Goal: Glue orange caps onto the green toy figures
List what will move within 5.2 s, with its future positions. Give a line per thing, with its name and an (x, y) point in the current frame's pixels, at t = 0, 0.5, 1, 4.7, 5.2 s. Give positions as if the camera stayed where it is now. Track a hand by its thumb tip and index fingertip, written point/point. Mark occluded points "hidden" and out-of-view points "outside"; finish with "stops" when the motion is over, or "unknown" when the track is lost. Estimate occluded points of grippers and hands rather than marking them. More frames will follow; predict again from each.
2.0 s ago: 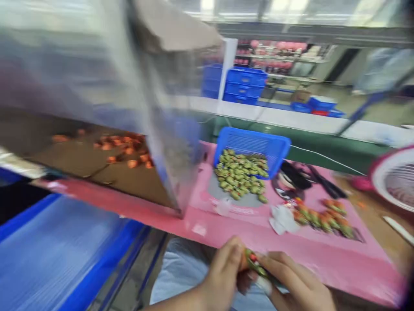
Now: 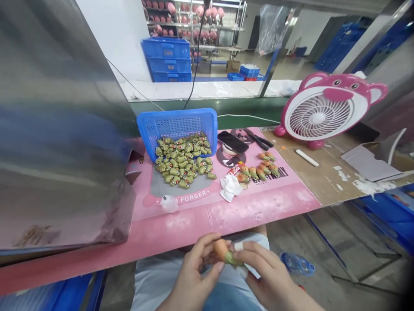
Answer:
green toy figure with orange cap: (226, 253) (228, 251) (223, 245) (175, 274) (161, 260)
left hand: (223, 261)/(222, 239) (221, 256)/(224, 258) (219, 248)/(220, 256) (171, 287)/(176, 296) (160, 269)/(160, 280)
right hand: (244, 266)/(231, 258) (244, 265)/(230, 260) (241, 252)/(224, 241) unknown

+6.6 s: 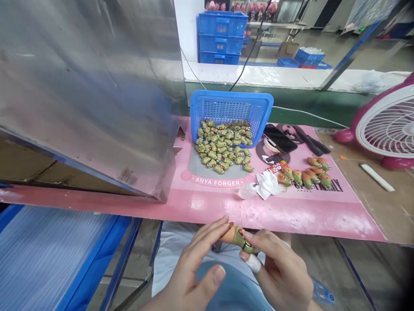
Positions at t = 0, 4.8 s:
green toy figure with orange cap: (237, 237) (321, 201)
left hand: (223, 269)/(230, 228) (224, 247)/(227, 250)

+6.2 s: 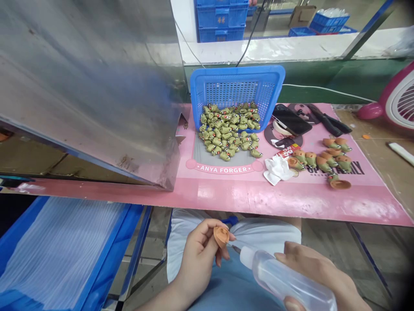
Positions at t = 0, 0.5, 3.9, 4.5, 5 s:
clear plastic glue bottle: (287, 281) (288, 279) (227, 185) (212, 173) (212, 173)
orange toy cap: (221, 236) (220, 237) hidden hidden (226, 224)
green toy figure: (256, 154) (256, 154) (256, 154) (257, 149) (252, 179)
right hand: (281, 292)/(282, 282) (285, 282)/(283, 260) (228, 195)/(232, 183) (254, 153)/(256, 148) (252, 182)/(249, 177)

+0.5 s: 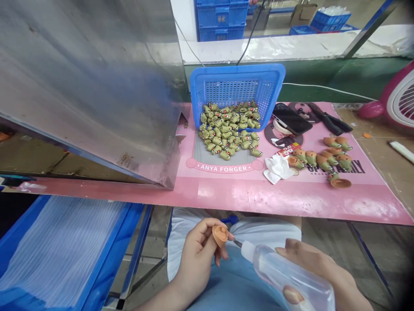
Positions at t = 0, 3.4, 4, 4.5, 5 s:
clear plastic glue bottle: (287, 276) (227, 184) (212, 172) stops
orange toy cap: (220, 235) hidden hidden (226, 222) (234, 236)
green toy figure: (256, 153) (256, 153) (257, 148) (252, 178) (251, 241)
right hand: (284, 279)/(282, 257) (228, 193)/(232, 182) (254, 152)/(256, 147) (252, 181)/(249, 175) (258, 251)/(249, 236)

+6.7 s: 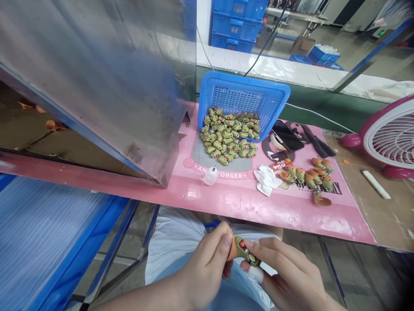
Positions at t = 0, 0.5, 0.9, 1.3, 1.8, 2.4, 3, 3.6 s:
orange toy cap: (232, 248) (234, 252) (233, 247) (230, 230) (230, 226) (229, 231) (211, 231) (233, 221)
green toy figure: (246, 251) (249, 258) (249, 251) (250, 232) (250, 235) (243, 243) (248, 239) (254, 235)
left hand: (231, 230)/(234, 255) (234, 235)/(236, 260) (230, 229)/(237, 244) (227, 234)/(233, 235) (233, 236)/(231, 222) (240, 244)/(233, 230) (226, 244)/(222, 226) (234, 230)/(234, 217)
right hand: (250, 261)/(245, 244) (251, 269)/(248, 252) (250, 264)/(247, 247) (246, 235)/(248, 236) (248, 243)/(246, 232) (248, 253)/(246, 241) unknown

